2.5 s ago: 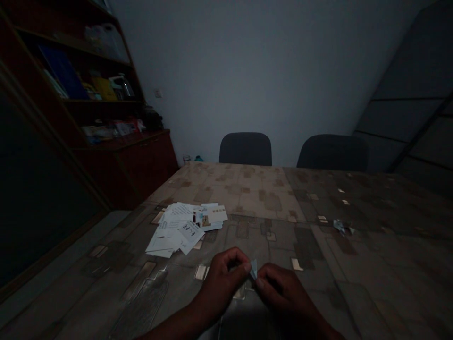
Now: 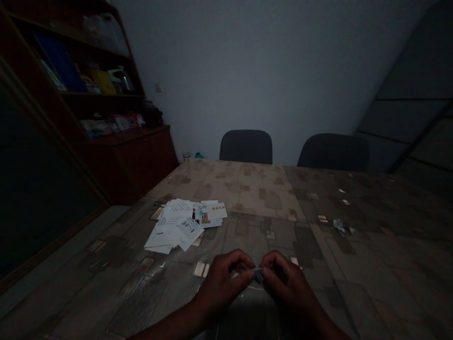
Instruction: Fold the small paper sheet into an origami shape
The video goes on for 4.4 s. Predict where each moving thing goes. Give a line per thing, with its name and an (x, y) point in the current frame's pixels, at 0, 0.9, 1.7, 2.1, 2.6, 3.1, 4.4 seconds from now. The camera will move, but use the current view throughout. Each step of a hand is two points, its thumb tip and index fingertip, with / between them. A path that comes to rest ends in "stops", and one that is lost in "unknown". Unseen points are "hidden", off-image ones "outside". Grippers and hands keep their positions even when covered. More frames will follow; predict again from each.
left hand: (253, 272)/(251, 276) (252, 272)/(252, 274) (252, 279)/(251, 286) (254, 277)/(249, 284) (256, 276)/(254, 279) (252, 276)/(253, 281) (260, 277)/(254, 275)
right hand: (262, 270)/(264, 275) (266, 269)/(265, 274) (261, 274)/(262, 285) (261, 272)/(265, 284) (264, 272)/(265, 278) (264, 270)/(266, 281) (267, 264)/(266, 273)

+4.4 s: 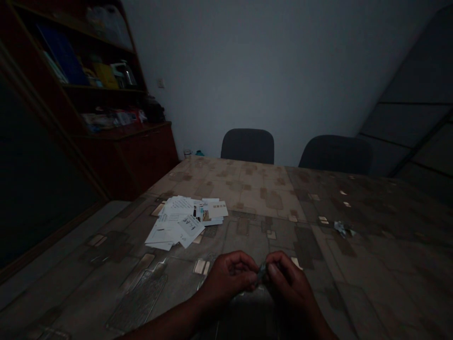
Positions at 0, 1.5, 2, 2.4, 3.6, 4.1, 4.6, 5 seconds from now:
left hand: (261, 276)/(254, 274) (257, 278)/(255, 275) (248, 275)/(253, 279) (255, 276)/(256, 276) (257, 270)/(252, 276) (259, 274)/(252, 278) (260, 273)/(249, 277) (259, 277)/(252, 281)
right hand: (268, 264)/(266, 273) (262, 277)/(261, 268) (261, 277)/(262, 268) (266, 267)/(262, 268) (262, 271)/(262, 273) (263, 271)/(266, 271) (262, 277)/(262, 276) (262, 278)/(263, 274)

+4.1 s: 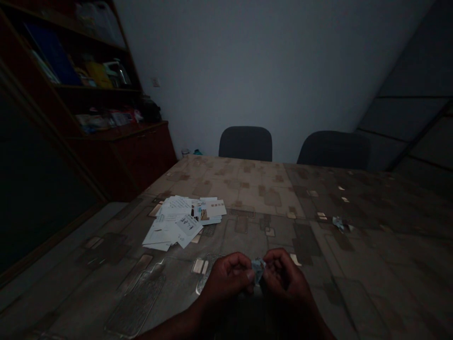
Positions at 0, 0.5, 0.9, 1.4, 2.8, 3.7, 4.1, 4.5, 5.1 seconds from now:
left hand: (257, 272)/(250, 276) (258, 271)/(248, 275) (257, 275)/(250, 279) (257, 272)/(251, 275) (254, 264)/(250, 271) (257, 267)/(246, 263) (253, 257)/(244, 260) (251, 258)/(245, 260) (257, 262)/(246, 263)
right hand: (261, 269)/(265, 268) (261, 274)/(261, 273) stops

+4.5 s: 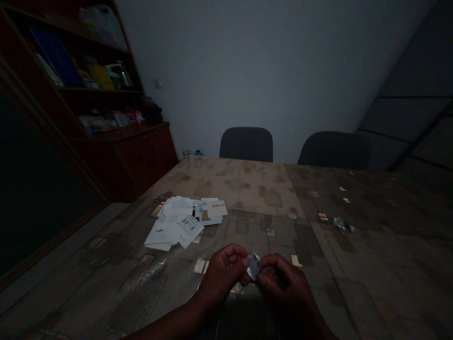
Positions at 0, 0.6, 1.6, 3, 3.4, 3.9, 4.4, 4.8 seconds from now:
small folded paper sheet: (253, 267) (255, 267) (259, 271) (252, 272) (256, 273) (258, 273) (261, 273) (263, 279)
left hand: (252, 258)/(246, 261) (258, 263)/(247, 263) (260, 281)/(255, 269) (255, 274)/(251, 263) (255, 279)/(251, 264) (257, 285)/(259, 266) (261, 285)/(259, 265) (258, 272)/(260, 267)
right hand: (260, 276)/(258, 275) (261, 273)/(261, 275) (264, 276)/(264, 270) (266, 271)/(261, 282) (268, 273)/(259, 277) (268, 270)/(259, 274) (270, 276)/(261, 272) (271, 272)/(264, 277)

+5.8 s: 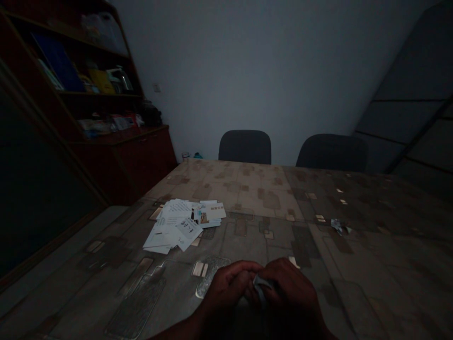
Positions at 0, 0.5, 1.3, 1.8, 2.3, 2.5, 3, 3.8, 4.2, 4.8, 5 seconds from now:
left hand: (255, 273)/(264, 276) (259, 282)/(260, 275) (257, 280)/(254, 280) (260, 288)/(254, 281) (260, 289)/(253, 278) (260, 288)/(253, 278) (257, 287)/(253, 275) (257, 274)/(251, 274) (253, 267)/(249, 271) (262, 279)/(252, 278) (258, 272)/(250, 274)
right hand: (265, 281)/(259, 284) (266, 284)/(257, 284) (268, 279)/(263, 285) (266, 279)/(261, 286) (270, 280)/(265, 283) (270, 278)/(264, 282) (264, 285)/(259, 279) (265, 272)/(259, 277) (262, 271)/(262, 273) (260, 286)/(262, 277) (262, 286)/(261, 274)

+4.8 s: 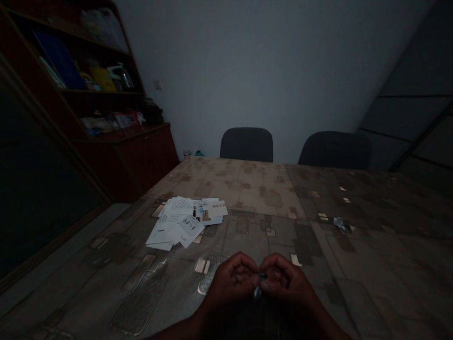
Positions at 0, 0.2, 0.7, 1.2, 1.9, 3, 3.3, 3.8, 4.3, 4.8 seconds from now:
left hand: (264, 276)/(254, 275) (260, 270)/(252, 272) (260, 271)/(252, 273) (261, 274)/(254, 275) (256, 271)/(249, 267) (262, 270)/(250, 272) (261, 271)/(250, 274) (260, 277)/(251, 273) (260, 267)/(253, 273) (259, 263)/(250, 274)
right hand: (263, 284)/(264, 275) (265, 283)/(263, 272) (264, 278)/(263, 274) (261, 280)/(263, 276) (262, 275)/(263, 277) (259, 274)/(261, 273) (260, 274)/(259, 273) (263, 275)/(256, 278) (263, 269)/(259, 274) (259, 271)/(256, 272)

